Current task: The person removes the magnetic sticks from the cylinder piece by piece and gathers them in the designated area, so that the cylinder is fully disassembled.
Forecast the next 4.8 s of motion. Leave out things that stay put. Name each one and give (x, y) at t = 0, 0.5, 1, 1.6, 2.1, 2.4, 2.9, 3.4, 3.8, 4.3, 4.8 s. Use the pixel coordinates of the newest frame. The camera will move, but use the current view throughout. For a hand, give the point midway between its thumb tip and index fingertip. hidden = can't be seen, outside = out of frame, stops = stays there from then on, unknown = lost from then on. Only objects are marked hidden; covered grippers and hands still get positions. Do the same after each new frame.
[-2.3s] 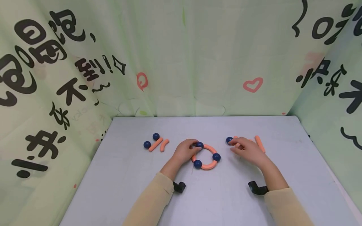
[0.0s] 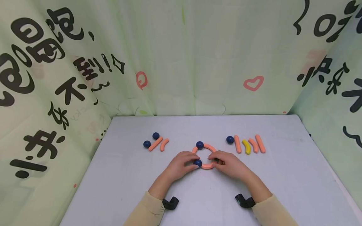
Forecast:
left hand: (203, 161) (203, 161) (203, 161) (203, 160) (203, 160) (203, 160) (203, 161) (206, 162) (212, 167) stops
right hand: (214, 160) (208, 166) (207, 166) (209, 166) (218, 156) stops

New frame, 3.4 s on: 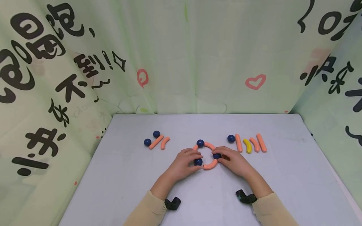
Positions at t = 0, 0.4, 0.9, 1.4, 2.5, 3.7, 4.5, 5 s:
curved pink magnetic stick: (212, 166) (212, 166) (211, 165) (211, 165) (185, 149) (171, 146) stops
left hand: (207, 160) (213, 166) (213, 165) (213, 165) (188, 150) (174, 147) (198, 156) (200, 158)

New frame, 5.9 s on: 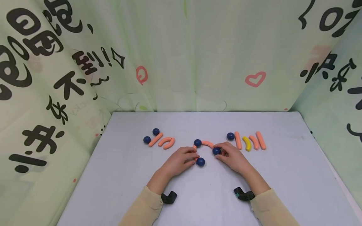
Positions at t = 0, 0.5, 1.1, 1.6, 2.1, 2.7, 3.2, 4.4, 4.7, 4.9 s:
dark blue magnetic ball: (217, 151) (217, 152) (218, 151) (244, 129) (257, 125) stops
right hand: (218, 150) (218, 150) (219, 149) (246, 128) (259, 122) (260, 125) (260, 123) (204, 159) stops

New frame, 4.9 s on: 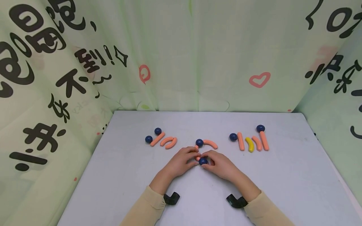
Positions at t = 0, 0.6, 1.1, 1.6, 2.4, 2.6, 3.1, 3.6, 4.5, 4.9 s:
dark blue magnetic ball: (204, 161) (203, 162) (203, 162) (214, 150) (235, 144) stops
right hand: (205, 160) (205, 160) (205, 160) (216, 149) (238, 142) (238, 142) (232, 141) (213, 143) (206, 142) (206, 143)

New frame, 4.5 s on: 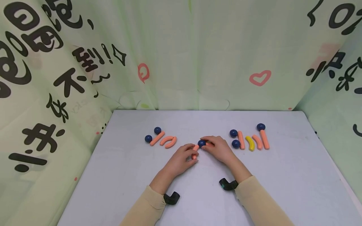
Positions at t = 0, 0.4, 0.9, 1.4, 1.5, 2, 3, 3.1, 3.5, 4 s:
curved pink magnetic stick: (195, 151) (193, 150) (190, 147) (178, 142) stops
left hand: (202, 157) (201, 155) (196, 149) (186, 145) (185, 145) (186, 144) (208, 141) stops
right hand: (206, 142) (206, 142) (206, 142) (206, 142) (206, 142) (206, 142) (213, 144) stops

